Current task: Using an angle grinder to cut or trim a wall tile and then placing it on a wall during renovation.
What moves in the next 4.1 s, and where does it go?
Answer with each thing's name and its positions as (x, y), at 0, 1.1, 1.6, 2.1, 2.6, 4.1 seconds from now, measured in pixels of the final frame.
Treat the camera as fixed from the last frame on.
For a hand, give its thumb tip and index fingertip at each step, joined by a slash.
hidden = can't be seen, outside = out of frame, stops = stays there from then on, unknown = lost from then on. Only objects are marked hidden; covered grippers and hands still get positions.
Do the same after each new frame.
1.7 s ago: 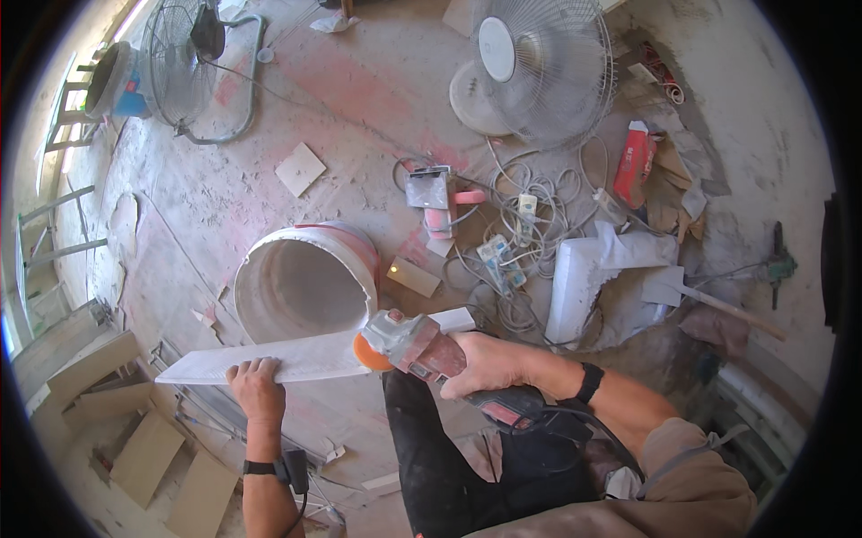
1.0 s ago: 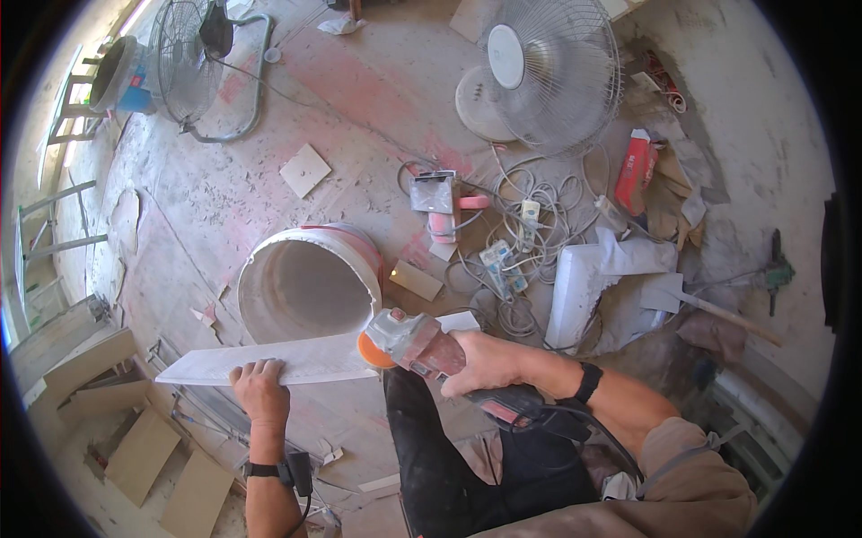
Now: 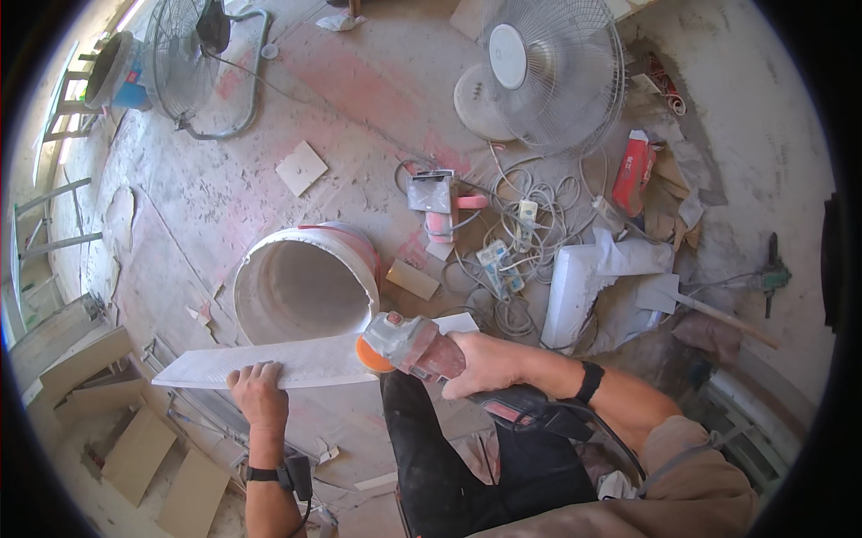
angle grinder with orange pad: (435, 358) (439, 356) (432, 349) (419, 349) (423, 349) (420, 339)
right hand: (449, 391)/(439, 358) (449, 390)/(443, 357) (443, 376)/(441, 341) (430, 377)/(436, 342) (430, 378)/(439, 341) (433, 370)/(447, 333)

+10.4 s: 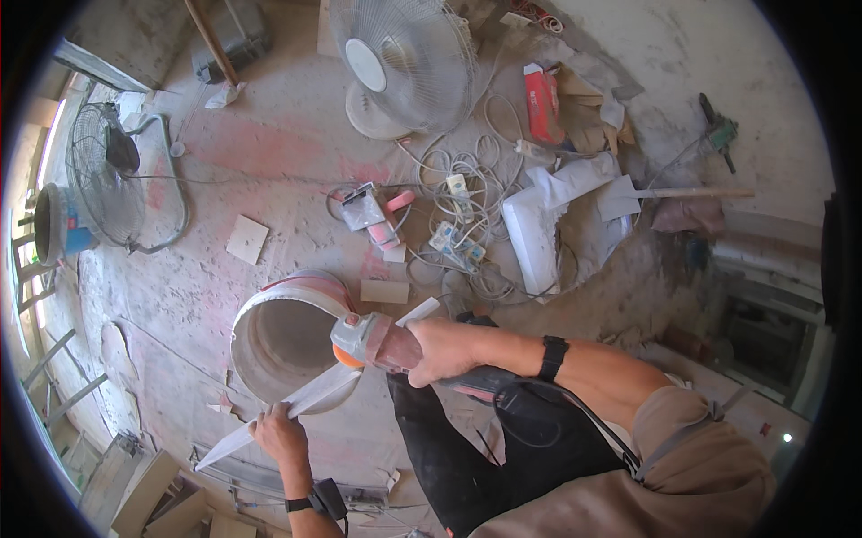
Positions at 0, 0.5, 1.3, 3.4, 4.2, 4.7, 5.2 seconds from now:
angle grinder with orange pad: (397, 348) (394, 342) (397, 345) (557, 324) (554, 305) (542, 285) (551, 282)
left hand: (285, 411)/(288, 405) (286, 411)/(289, 404) (289, 409)/(292, 406) (297, 376)/(281, 368) (299, 360)/(271, 344) (425, 340)/(428, 341) (544, 317)/(529, 307)
right hand: (418, 375)/(417, 341) (417, 365)/(418, 331) (420, 365)/(421, 330) (554, 354)/(540, 325) (562, 333)/(535, 298) (541, 312)/(523, 284) (539, 299)/(529, 274)

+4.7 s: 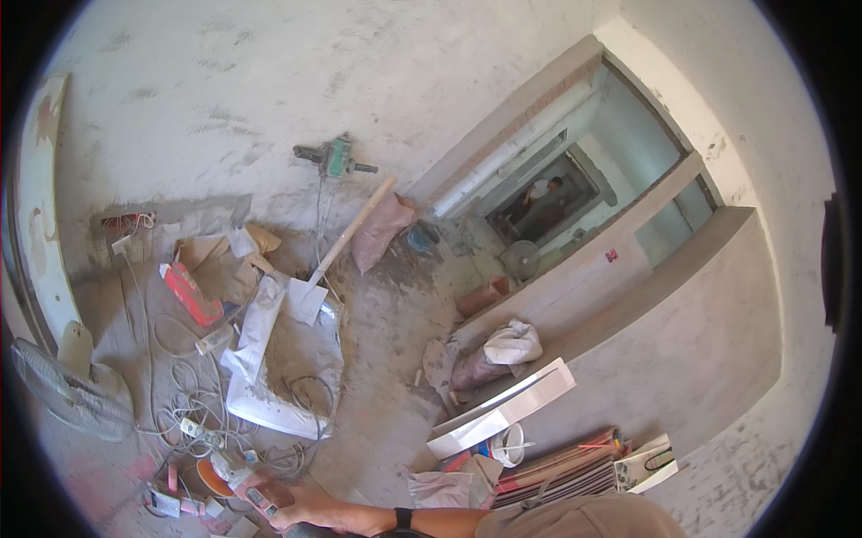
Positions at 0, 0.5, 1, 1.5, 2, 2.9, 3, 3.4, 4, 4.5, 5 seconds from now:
angle grinder with orange pad: (263, 494) (271, 479) (287, 500) (284, 501) (283, 507) (270, 491) (265, 500) (250, 512) (257, 514) (255, 508) (243, 510)
left hand: outside (279, 519)/(276, 510) (259, 512)/(279, 502) (281, 527)/(293, 514) outside/(365, 531) (321, 511)/(300, 522) (311, 517)/(294, 526) (288, 527)/(277, 533) (283, 526)/(270, 532) (285, 526)/(274, 532) (286, 529)/(278, 531)
right hand: (275, 518)/(257, 499) (268, 508)/(256, 485) (288, 535)/(262, 507) (306, 536)/(275, 511) (318, 532)/(295, 518) (316, 510)/(320, 500) (324, 507)/(327, 495) (337, 494)/(334, 483) (335, 481)/(330, 470) stops

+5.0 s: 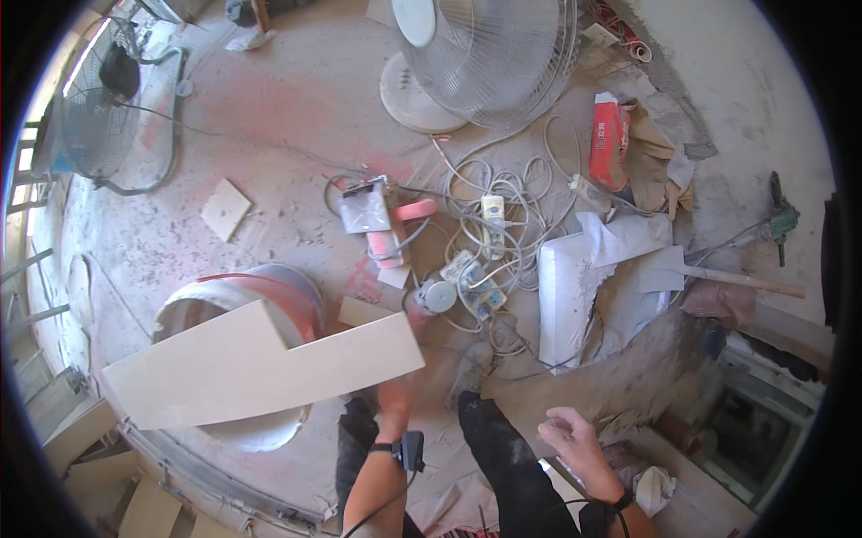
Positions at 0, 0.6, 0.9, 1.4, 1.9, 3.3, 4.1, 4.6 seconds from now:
angle grinder with orange pad: (419, 315) (416, 323) (414, 328) (411, 338) (411, 338) hidden hidden hidden
long notched beige tile: (259, 377) (248, 365) (252, 374) outside hidden hidden hidden hidden
left hand: (417, 371)/(405, 359) (214, 383)/(234, 370) (210, 395)/(229, 369) outside/(148, 521) outside unknown
right hand: (544, 427)/(551, 413) (547, 473)/(561, 459) (552, 502)/(566, 487) (532, 493)/(554, 468) (436, 483)/(473, 456) (63, 221)/(83, 222) unknown

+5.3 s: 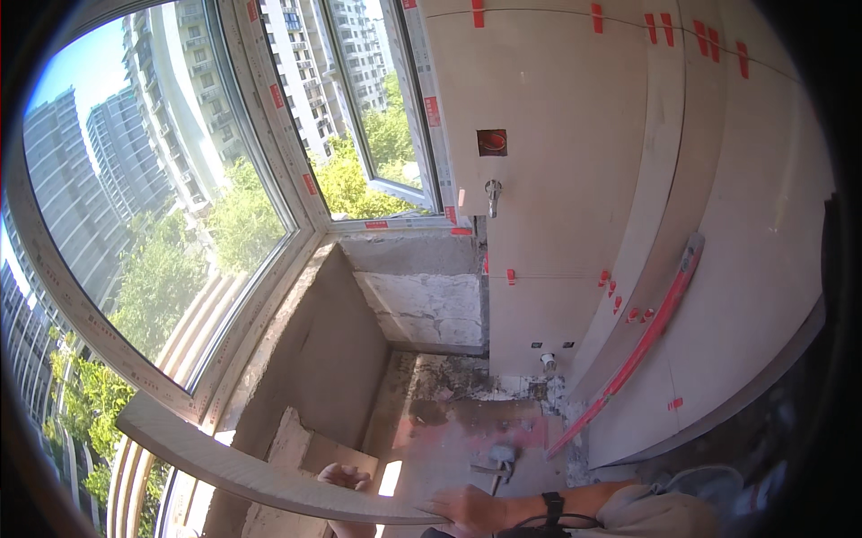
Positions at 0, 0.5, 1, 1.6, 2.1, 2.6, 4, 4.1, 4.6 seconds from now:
long notched beige tile: (290, 490) (319, 301) (338, 169) (451, 93) (458, 96) (460, 98) (471, 94) (475, 95) (480, 95)
left hand: (332, 485)/(338, 475) (350, 351)/(340, 299) (375, 242)/(375, 203) (420, 145)/(404, 80) (436, 136)/(420, 82) (445, 130)/(427, 82) (463, 123)/(447, 82) (468, 124)/(452, 85) (475, 122)/(462, 84)
right hand: (439, 528)/(419, 507) (398, 395)/(396, 375) (398, 274)/(404, 249) (433, 190)/(443, 186) (446, 185)/(455, 185) (451, 179)/(461, 184) (465, 192)/(473, 206) (466, 192)/(477, 204) (471, 190)/(482, 204)

